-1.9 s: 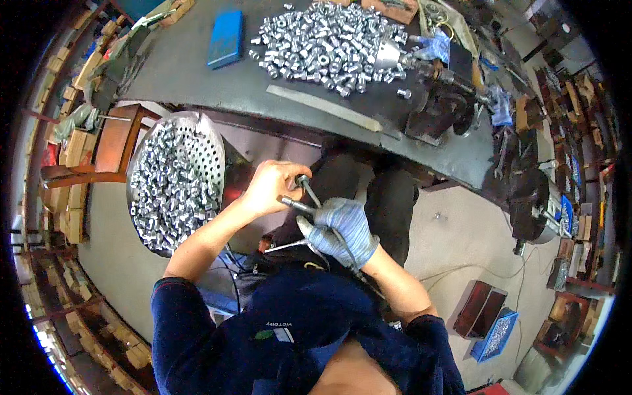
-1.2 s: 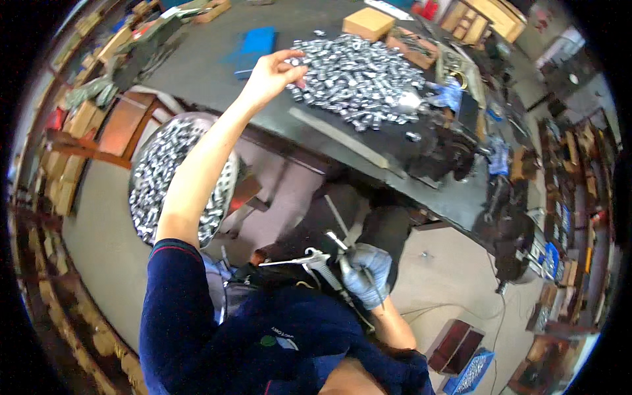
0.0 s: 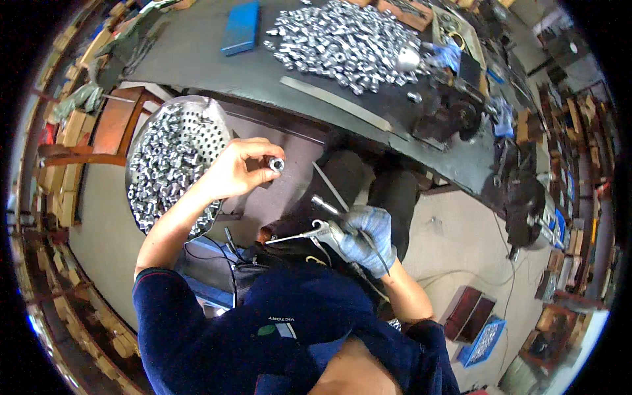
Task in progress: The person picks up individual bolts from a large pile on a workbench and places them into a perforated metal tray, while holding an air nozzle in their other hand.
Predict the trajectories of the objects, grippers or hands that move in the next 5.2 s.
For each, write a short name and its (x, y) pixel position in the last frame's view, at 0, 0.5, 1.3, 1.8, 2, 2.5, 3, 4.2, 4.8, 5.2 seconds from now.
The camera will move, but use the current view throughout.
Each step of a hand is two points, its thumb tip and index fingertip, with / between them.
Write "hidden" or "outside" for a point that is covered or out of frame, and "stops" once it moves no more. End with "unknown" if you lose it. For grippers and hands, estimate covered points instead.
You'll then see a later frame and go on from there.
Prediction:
thin metal hand file: (349, 211) (350, 216) (347, 223) (356, 211) (359, 212) (359, 214) (359, 211) (342, 219) (335, 220) (361, 216)
cylindrical thread plug gauge: (328, 207) (329, 206) (322, 222) (335, 207) (342, 210) (345, 212) (344, 208) (322, 208) (315, 206) (342, 207)
silver metal fitting: (275, 164) (308, 195) (296, 163) (312, 131) (327, 41) hidden hidden hidden hidden hidden
left hand: (276, 174)/(282, 159) (306, 204)/(321, 189) (293, 169)/(301, 155) (311, 137)/(314, 127) (333, 53)/(331, 38) (201, 105)/(197, 91) (176, 131)/(176, 128) (173, 135)/(174, 127) (180, 120)/(182, 114) (303, 174)/(315, 182)
right hand: (327, 226)/(349, 235) (325, 225)/(346, 233) (323, 249)/(351, 251) (330, 229)/(348, 236) (336, 229)/(356, 239) (343, 227)/(356, 236) (343, 225)/(356, 233) (317, 230)/(334, 235) (312, 230)/(329, 235) (337, 228)/(356, 236)

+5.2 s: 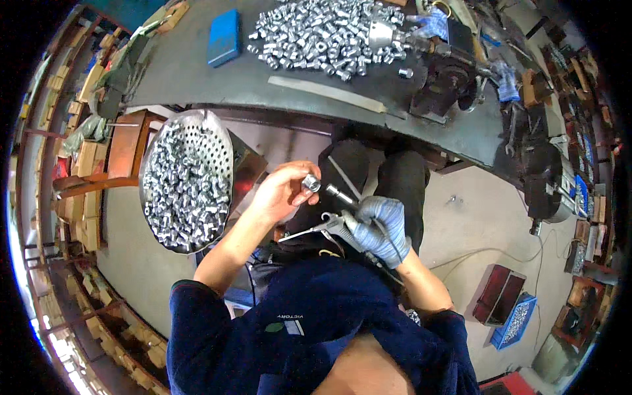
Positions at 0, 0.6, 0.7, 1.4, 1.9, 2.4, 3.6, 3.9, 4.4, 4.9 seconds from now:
thin metal hand file: (362, 202) (356, 204) (354, 201) (348, 217) (339, 199) (362, 199) (341, 204) (351, 206) (350, 205) (357, 205)
cylindrical thread plug gauge: (342, 197) (333, 195) (334, 195) (325, 219) (318, 196) (349, 198) (324, 203) (327, 198) (326, 199) (334, 198)
silver metal fitting: (311, 184) (315, 187) (316, 184) (293, 170) (305, 160) hidden hidden hidden hidden hidden
silver metal fitting: hidden hidden hidden hidden hidden hidden (224, 148) (296, 177) (309, 191) (313, 186)
left hand: (299, 169)/(313, 175) (316, 181)/(318, 180) (316, 186)/(319, 178) (296, 178)/(297, 162) (307, 164)/(309, 150) (286, 43)/(279, 27) (225, 155)/(224, 137) (283, 180)/(295, 168) (307, 183)/(314, 188) (312, 194)/(316, 179)
right hand: (339, 218)/(360, 224) (331, 216)/(355, 221) (330, 215)/(354, 220) (330, 242)/(358, 243) (321, 214)/(339, 219) (348, 215)/(361, 223) (326, 222)/(349, 228) (328, 220)/(353, 226) (324, 222)/(346, 225) (335, 216)/(356, 223)

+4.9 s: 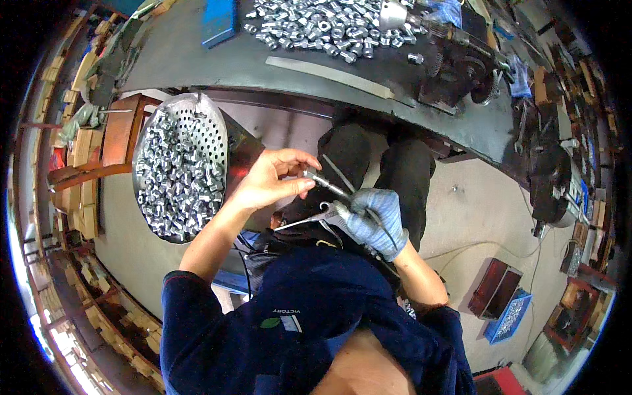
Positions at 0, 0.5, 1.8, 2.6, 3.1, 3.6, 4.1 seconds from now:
thin metal hand file: (358, 197) (348, 215) (363, 199) (360, 196) (364, 198) (361, 199) (357, 203)
cylindrical thread plug gauge: (334, 189) (320, 215) (347, 196) (345, 192) (349, 193) (344, 192) (331, 194)
silver metal fitting: (311, 175) (291, 162) hidden hidden hidden hidden hidden
silver metal fitting: hidden hidden hidden hidden hidden (184, 120) (300, 184)
left hand: (310, 183)/(315, 167) (293, 170)/(296, 155) (206, 80)/(206, 67) (173, 126)/(165, 116) (177, 135)/(171, 124) (188, 126)/(180, 122) (288, 175)/(305, 178)
right hand: (335, 208)/(357, 216) (325, 240)/(352, 242) (345, 213)/(364, 223) (346, 211)/(364, 219) (349, 211)/(366, 221) (343, 212)/(364, 220) (329, 216)/(348, 221)

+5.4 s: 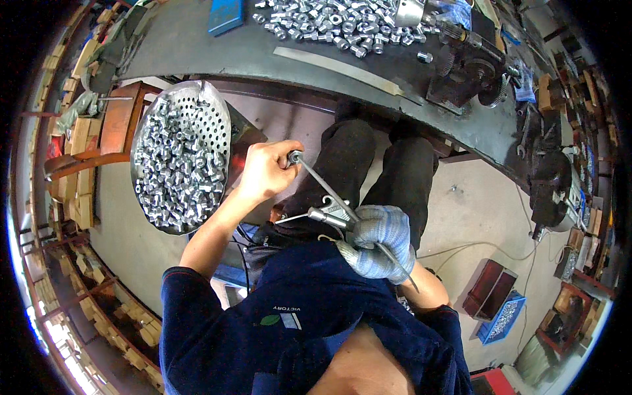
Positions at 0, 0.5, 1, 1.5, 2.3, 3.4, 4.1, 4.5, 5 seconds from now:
thin metal hand file: (355, 217) (354, 193) (371, 192) (361, 189) (361, 202) (371, 199) (341, 199) (376, 193) (371, 192)
cylindrical thread plug gauge: (328, 218) (330, 189) (356, 189) (345, 186) (333, 195) (345, 191) (310, 184) (353, 187) (354, 188)
silver metal fitting: (294, 157) (313, 133) hidden hidden hidden hidden hidden hidden hidden
silver metal fitting: hidden hidden hidden hidden (282, 179) (294, 154) (315, 159) (342, 40) hidden
left hand: (295, 166)/(300, 150) (314, 138)/(321, 125) (297, 23)/(297, 4) (175, 120)/(178, 109) (266, 170)/(287, 170) (301, 166)/(304, 152) (308, 167)/(317, 151) (335, 46)/(338, 34) (212, 84)/(211, 71)
right hand: (331, 247)/(364, 248) (330, 208)/(352, 217) (353, 207)/(367, 218) (348, 205)/(359, 212) (332, 217)/(357, 224) (341, 216)/(361, 219) (310, 204)/(334, 210) (348, 208)/(372, 219) (356, 206)/(371, 215)

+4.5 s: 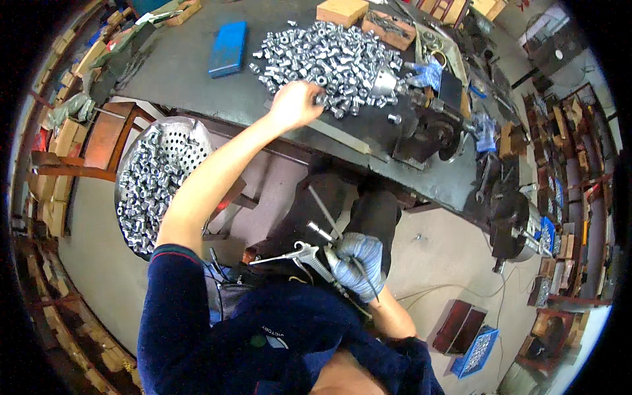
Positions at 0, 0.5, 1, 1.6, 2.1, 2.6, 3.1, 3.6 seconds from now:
thin metal hand file: (342, 238) (338, 238) (335, 238) (330, 238) (325, 239) (327, 236) (321, 255) (321, 238)
cylindrical thread plug gauge: (322, 233) (322, 234) (321, 233) (314, 234) (301, 232) (307, 229) (296, 254) (300, 233)
silver metal fitting: hidden hidden hidden (193, 155) (280, 219) (288, 215) (270, 196) (282, 188)
left hand: (314, 105)/(318, 94) (202, 127)/(203, 113) (167, 171)/(165, 164) (193, 160)/(197, 148) (280, 233)/(288, 215) (291, 230)/(294, 215) (266, 200)/(274, 189) (280, 192)/(288, 180)
right hand: (317, 251)/(339, 261) (324, 250)/(338, 258) (321, 251)/(336, 258) (314, 252)/(332, 259) (299, 250)/(323, 258) (304, 249)/(323, 254) (300, 282)/(327, 282) (300, 250)/(319, 258)

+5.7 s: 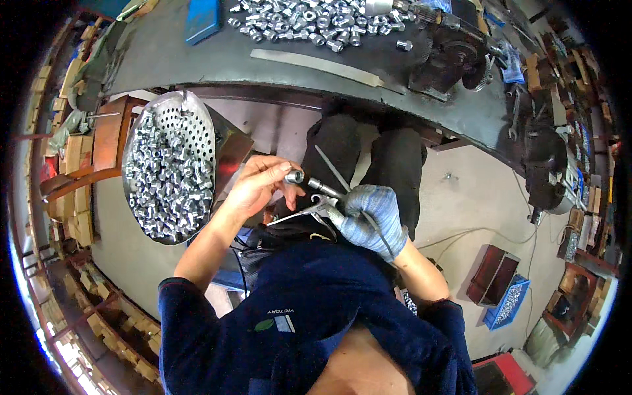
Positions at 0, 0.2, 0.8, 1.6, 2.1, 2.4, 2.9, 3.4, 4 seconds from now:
thin metal hand file: (354, 197) (347, 196) (350, 192) (333, 197) (357, 187) (350, 186) (352, 191) (349, 198) (344, 196)
cylindrical thread plug gauge: (327, 190) (322, 190) (331, 187) (299, 185) (339, 186) (334, 185) (334, 188) (320, 192) (322, 192)
silver metal fitting: (294, 177) (300, 178) (296, 165) (301, 154) hidden hidden hidden hidden hidden
silver metal fitting: hidden hidden hidden hidden hidden hidden hidden (276, 174) (300, 180)
left hand: (285, 166)/(300, 174) (300, 182)/(306, 172) (294, 171)/(297, 157) (300, 159)/(304, 143) (274, 8)/outside (157, 114)/(157, 103) (181, 139)/(176, 133) (263, 172)/(283, 164) (300, 180)/(308, 176)
right hand: (326, 213)/(350, 218) (318, 212)/(340, 216) (336, 199)/(347, 211) (304, 206)/(329, 213) (334, 204)/(352, 211) (337, 203)/(352, 210) (332, 208)/(354, 218) (323, 215)/(347, 220) (317, 216)/(337, 216)

